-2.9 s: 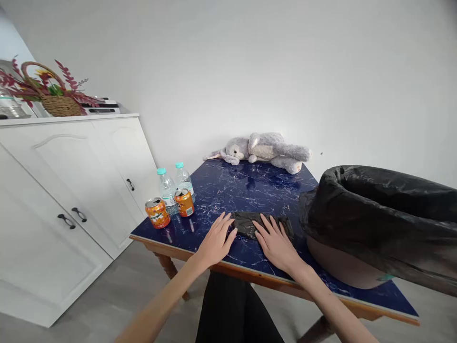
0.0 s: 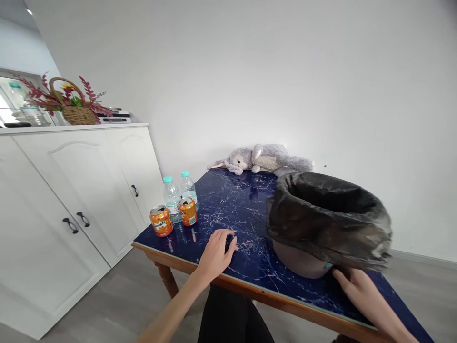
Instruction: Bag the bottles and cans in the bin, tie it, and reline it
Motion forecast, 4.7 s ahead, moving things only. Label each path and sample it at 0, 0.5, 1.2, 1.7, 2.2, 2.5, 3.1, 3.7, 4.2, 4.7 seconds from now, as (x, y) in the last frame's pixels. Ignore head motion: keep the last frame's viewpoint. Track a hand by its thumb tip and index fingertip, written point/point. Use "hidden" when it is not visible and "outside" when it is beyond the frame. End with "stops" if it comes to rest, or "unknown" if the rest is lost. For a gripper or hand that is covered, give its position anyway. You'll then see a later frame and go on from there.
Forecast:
gray plastic waste bin: (308, 250) (255, 236) stops
black trash bag liner: (327, 217) (263, 206) (270, 207) stops
clear bottle with teal cap: (188, 191) (188, 191) (188, 191) (188, 191) (195, 189) (216, 161) (267, 173) hidden hidden hidden
clear bottle with teal cap: (172, 199) (172, 199) (172, 199) (172, 199) (172, 199) (172, 199) (172, 199) (172, 199) (172, 200) (218, 132)
left hand: (234, 240)/(236, 237) (228, 236)/(229, 229) (202, 193)/(203, 185) (195, 178)/(188, 171) (195, 173)/(191, 165) (207, 149)/(203, 136) (258, 163)/(259, 145) (232, 166)/(233, 166) (173, 181)/(167, 178) (196, 131)/(190, 119)
right hand: (329, 267)/(326, 268) (279, 255)/(273, 241) (298, 243)/(299, 230) (314, 230)/(318, 223) (303, 236)/(298, 226) (303, 236)/(299, 228) (305, 226)/(299, 220) (259, 169)/(260, 167) (269, 163)/(265, 167) (270, 164)/(265, 174)

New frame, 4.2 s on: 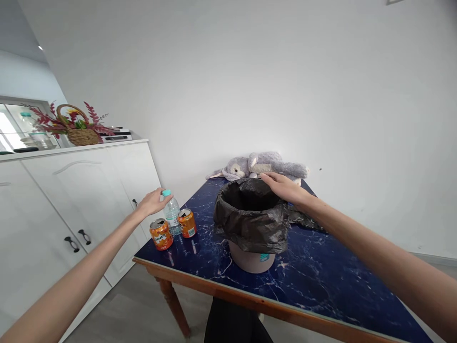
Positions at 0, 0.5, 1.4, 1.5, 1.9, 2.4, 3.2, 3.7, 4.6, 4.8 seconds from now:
clear bottle with teal cap: (172, 213) (204, 156) (241, 202) (238, 201) (234, 197) hidden hidden hidden hidden hidden
orange soda can: (187, 224) (187, 224) (187, 224) (187, 224) (187, 224) (187, 224) (186, 202) (249, 205) (241, 206) (241, 206)
orange soda can: (161, 234) (161, 234) (161, 234) (161, 234) (161, 234) (161, 234) (161, 234) (161, 234) (192, 174) (249, 188)
left hand: (172, 195)/(167, 193) (187, 154)/(182, 144) (226, 188)/(230, 187) (227, 190)/(230, 186) (222, 191)/(226, 183) (222, 195)/(227, 188) (193, 201)/(187, 190) (243, 196)/(241, 176) (194, 178)/(184, 162) (253, 192)/(247, 168)
right hand: (259, 174)/(257, 177) (260, 175)/(258, 183) (253, 202)/(244, 185) (241, 206)/(232, 189) (234, 203)/(228, 192) (253, 202)/(260, 215) (288, 204)/(277, 189) (288, 204)/(275, 191) (282, 210)/(273, 195) (283, 210)/(273, 195)

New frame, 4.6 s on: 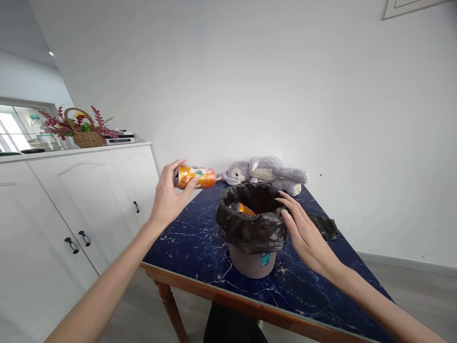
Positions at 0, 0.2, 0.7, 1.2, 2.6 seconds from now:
black trash bag liner: (251, 225) (251, 225) (251, 225) (247, 210) (250, 184)
orange soda can: (196, 177) (251, 192) (253, 198) (253, 198) hidden
left hand: (197, 182)/(188, 166) (255, 196)/(248, 173) (215, 204)/(218, 220) (214, 189)/(213, 186) (218, 152)/(213, 151)
right hand: (283, 214)/(274, 199) (284, 214)/(274, 200) (288, 204)/(288, 209) (286, 174)/(292, 175) (288, 144)/(298, 144)

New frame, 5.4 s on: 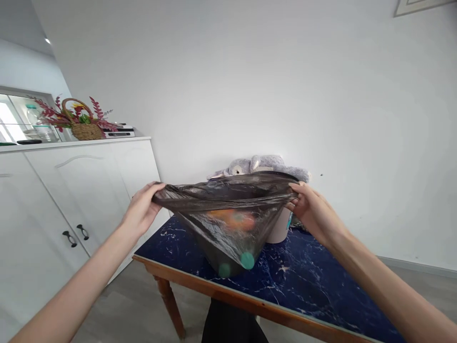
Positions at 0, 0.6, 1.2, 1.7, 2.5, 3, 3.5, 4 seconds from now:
black trash bag liner: (232, 221) (245, 250) (253, 261) (253, 264) (254, 265) (250, 269) (249, 279) (248, 281)
left hand: (168, 185)/(162, 186) (168, 219)/(162, 216) (228, 246)/(224, 225) (279, 238)/(269, 246) (228, 242)/(221, 223) (229, 250)/(234, 255) (245, 257)/(252, 238) (248, 280)/(234, 216)
right hand: (290, 184)/(292, 191) (337, 208)/(344, 224) (287, 219)/(288, 231) (268, 209)/(269, 225) (298, 214)/(279, 220) (256, 232)/(248, 237) (233, 261)/(229, 250) (232, 247)/(222, 246)

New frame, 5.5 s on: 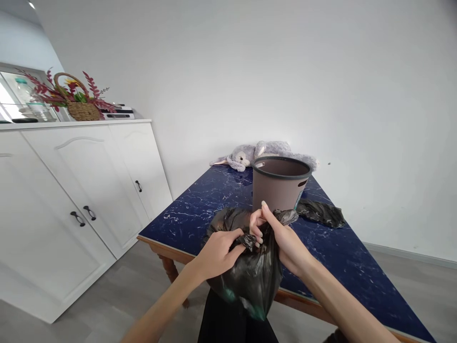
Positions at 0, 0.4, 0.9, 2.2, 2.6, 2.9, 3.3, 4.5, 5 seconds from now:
black trash bag liner: (246, 264) (246, 265) (247, 269) (246, 282) (247, 282) (248, 285) (246, 284) (243, 274) (245, 269)
left hand: (245, 242)/(248, 247) (243, 245)/(242, 250) (253, 242)/(255, 225) (261, 260)/(251, 208) (254, 256)/(241, 212) (245, 248)/(244, 249) (237, 243)/(238, 251) (232, 212)/(237, 220) (222, 222)/(223, 238)
right hand: (266, 200)/(258, 231) (258, 213)/(251, 234) (237, 236)/(243, 243) unknown

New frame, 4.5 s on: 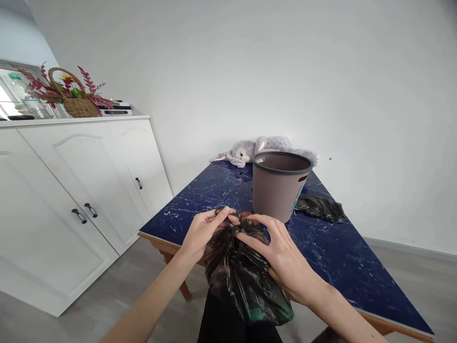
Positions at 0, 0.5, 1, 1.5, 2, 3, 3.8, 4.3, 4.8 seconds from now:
black trash bag liner: (243, 269) (245, 264) (235, 260) (256, 258) (360, 246) (342, 238) stops
left hand: (231, 207)/(236, 216) (221, 218)/(222, 234) (212, 217)/(218, 224) (196, 216)/(205, 217) (215, 223)/(215, 225) (215, 224)/(215, 229) (218, 230)/(210, 215) stops
right hand: (275, 254)/(236, 234) (297, 270)/(262, 255) (245, 247)/(237, 230) (272, 232)/(267, 234) (372, 223)/(363, 221) (322, 286)/(311, 274) (258, 247)/(255, 249) (260, 246)/(257, 246) (262, 245)/(257, 245)

